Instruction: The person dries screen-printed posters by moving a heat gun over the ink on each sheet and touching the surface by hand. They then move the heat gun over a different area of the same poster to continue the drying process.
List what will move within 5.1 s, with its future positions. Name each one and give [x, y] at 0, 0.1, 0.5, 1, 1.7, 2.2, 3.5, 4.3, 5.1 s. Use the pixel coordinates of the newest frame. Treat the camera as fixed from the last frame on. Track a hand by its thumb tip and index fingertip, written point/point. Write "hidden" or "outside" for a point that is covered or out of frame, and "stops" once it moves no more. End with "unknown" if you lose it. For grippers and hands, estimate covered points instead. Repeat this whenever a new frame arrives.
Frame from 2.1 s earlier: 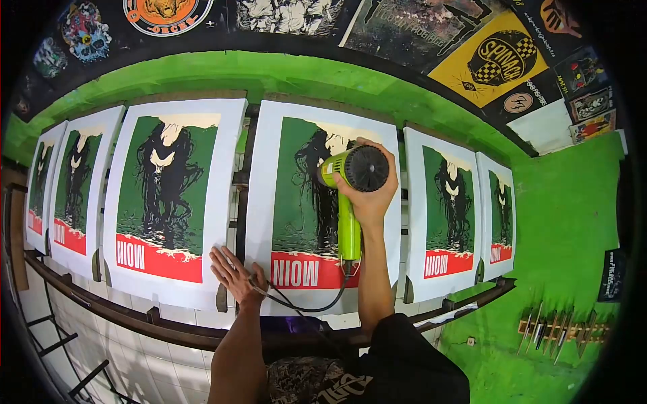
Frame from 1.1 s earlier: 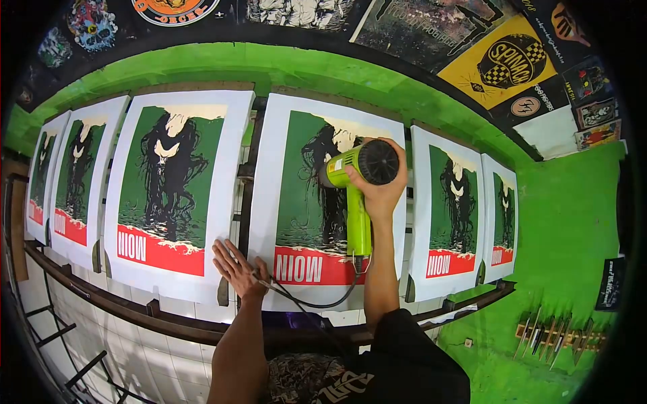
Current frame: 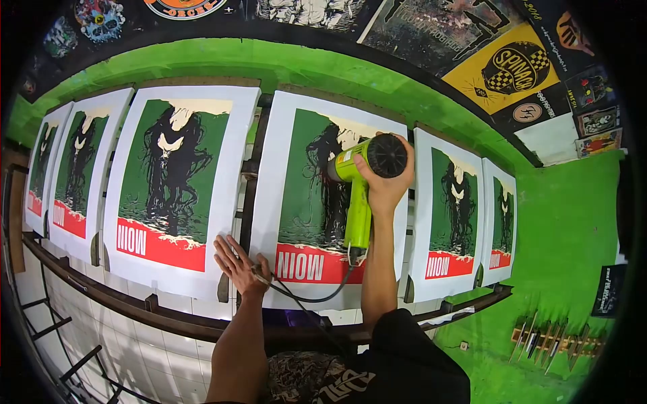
lime green heat gun: [362, 177] [360, 178] [363, 180] [362, 177] [356, 173] [351, 173] [382, 195] [394, 197] [386, 180]
right hand: [356, 156]/[391, 136] [355, 159]/[389, 137] [362, 155]/[396, 140] [361, 152]/[396, 137] [353, 145]/[388, 131] [342, 147]/[376, 128] [382, 175]/[415, 160] [379, 206]/[414, 178] [376, 188]/[413, 167]

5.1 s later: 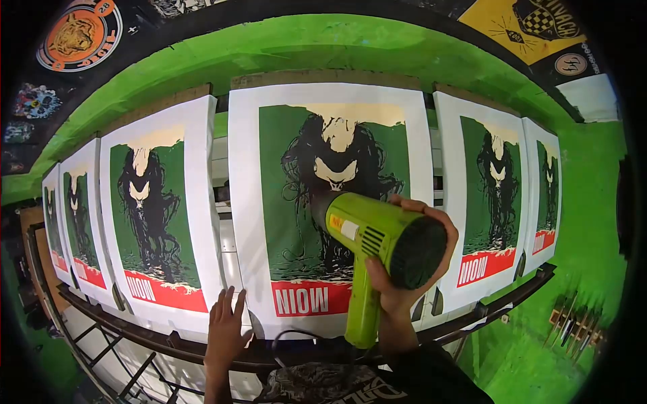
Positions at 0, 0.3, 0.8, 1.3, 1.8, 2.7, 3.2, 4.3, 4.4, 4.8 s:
lime green heat gun: [374, 242] [391, 210] [377, 192] [372, 271] [359, 273] [346, 267] [336, 266] [350, 294] [350, 294] [366, 305]
left hand: [252, 333]/[242, 293] [296, 293]/[295, 271] [348, 296]/[351, 284] [304, 240]/[293, 210] [310, 240]/[297, 209] [329, 264]/[326, 237] [317, 262]/[303, 234] [298, 273]/[300, 255] [298, 274]/[300, 256] [308, 266]/[299, 240]
right hand: [356, 258]/[425, 208] [383, 205]/[460, 169] [360, 170]/[421, 123] [351, 248]/[412, 209] [333, 248]/[390, 209] [326, 246]/[382, 203] [310, 244]/[359, 201] [331, 277]/[388, 246] [334, 272]/[390, 249] [358, 288]/[415, 260]

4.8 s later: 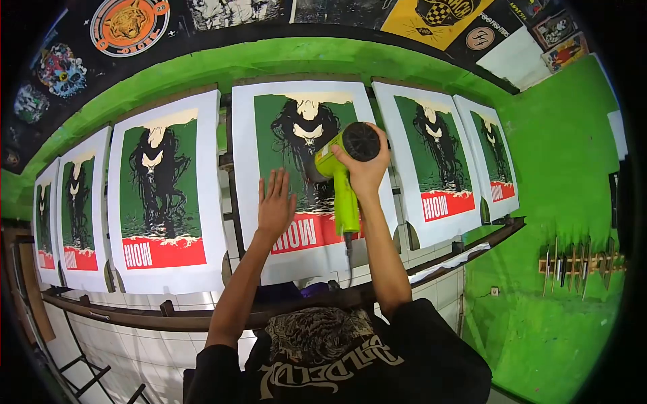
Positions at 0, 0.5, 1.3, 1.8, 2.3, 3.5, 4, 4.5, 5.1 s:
lime green heat gun: [341, 166] [367, 170] [378, 168] [350, 161] [345, 143] [521, 320] [535, 309] [555, 251] [544, 195]
left hand: [295, 196]/[287, 173] [306, 162]/[299, 140] [306, 163]/[290, 129] [279, 143]/[269, 128] [279, 171]/[280, 163] [490, 359]/[492, 328] [471, 280]/[469, 270] [478, 227]/[478, 220] [440, 229]/[430, 220]
right hand: [332, 147]/[360, 125] [357, 151]/[387, 131] [369, 152]/[399, 132] [336, 148]/[361, 123] [329, 126]/[360, 106] [521, 329]/[543, 322] [537, 311]/[549, 309] [561, 254]/[562, 256] [547, 203]/[551, 191]

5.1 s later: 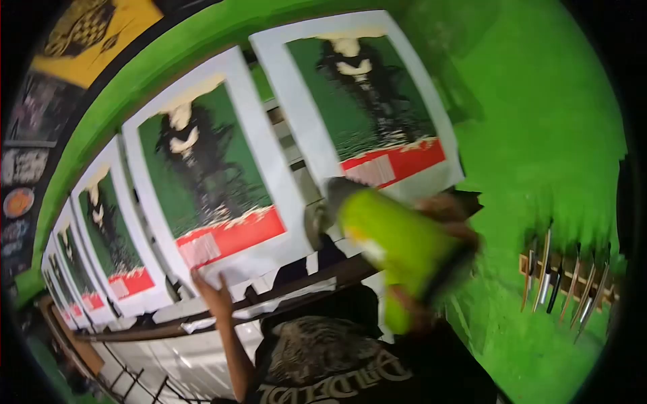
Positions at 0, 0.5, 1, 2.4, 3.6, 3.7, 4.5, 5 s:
lime green heat gun: [399, 247] [311, 225] [245, 227] [211, 262] [212, 239] [210, 239] [202, 245] [203, 245]
left hand: [219, 274]/[195, 269] [194, 273]/[175, 269] [165, 246]/[153, 237] [173, 258]/[157, 245] [175, 261]/[162, 247] unknown
right hand: [408, 277]/[454, 225] [277, 270]/[276, 169] [237, 233]/[266, 177] [197, 256]/[211, 225] [191, 227]/[207, 199] [189, 227]/[204, 198] [186, 236]/[199, 207] [188, 236]/[203, 206]

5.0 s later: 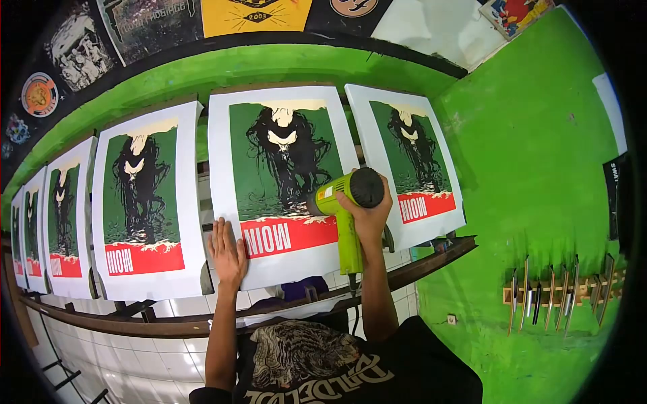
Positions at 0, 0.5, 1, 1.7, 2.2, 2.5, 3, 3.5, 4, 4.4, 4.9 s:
lime green heat gun: [345, 205] [345, 207] [348, 208] [354, 208] [381, 216] [381, 217] [380, 217] [376, 217] [370, 215] stops
right hand: [335, 194]/[361, 174] [336, 196]/[360, 176] [339, 195]/[363, 178] [348, 194]/[374, 179] [380, 202]/[403, 191] [380, 202]/[403, 190] [380, 203]/[402, 191] [376, 203]/[400, 190] [373, 201]/[393, 188] [370, 202]/[394, 188] [361, 205]/[387, 191]

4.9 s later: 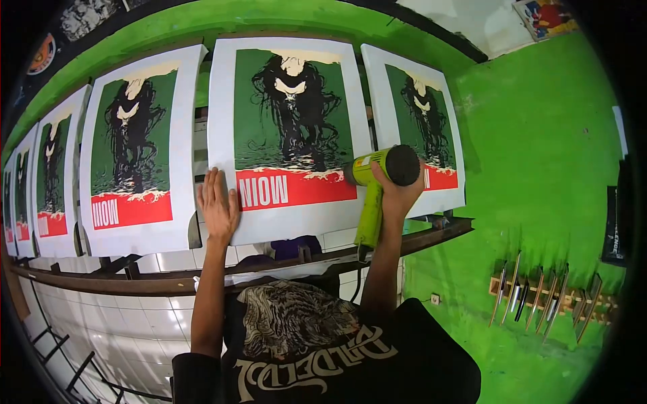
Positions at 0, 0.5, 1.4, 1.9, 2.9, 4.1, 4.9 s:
lime green heat gun: [376, 180] [373, 178] [378, 173] [387, 170] [384, 156] [380, 143] [372, 141]
right hand: [372, 163]/[400, 153] [371, 162]/[398, 151] [376, 157]/[404, 148] [390, 153]/[413, 147] [383, 136]/[406, 130] [380, 121]/[404, 118] [370, 119]/[393, 114]

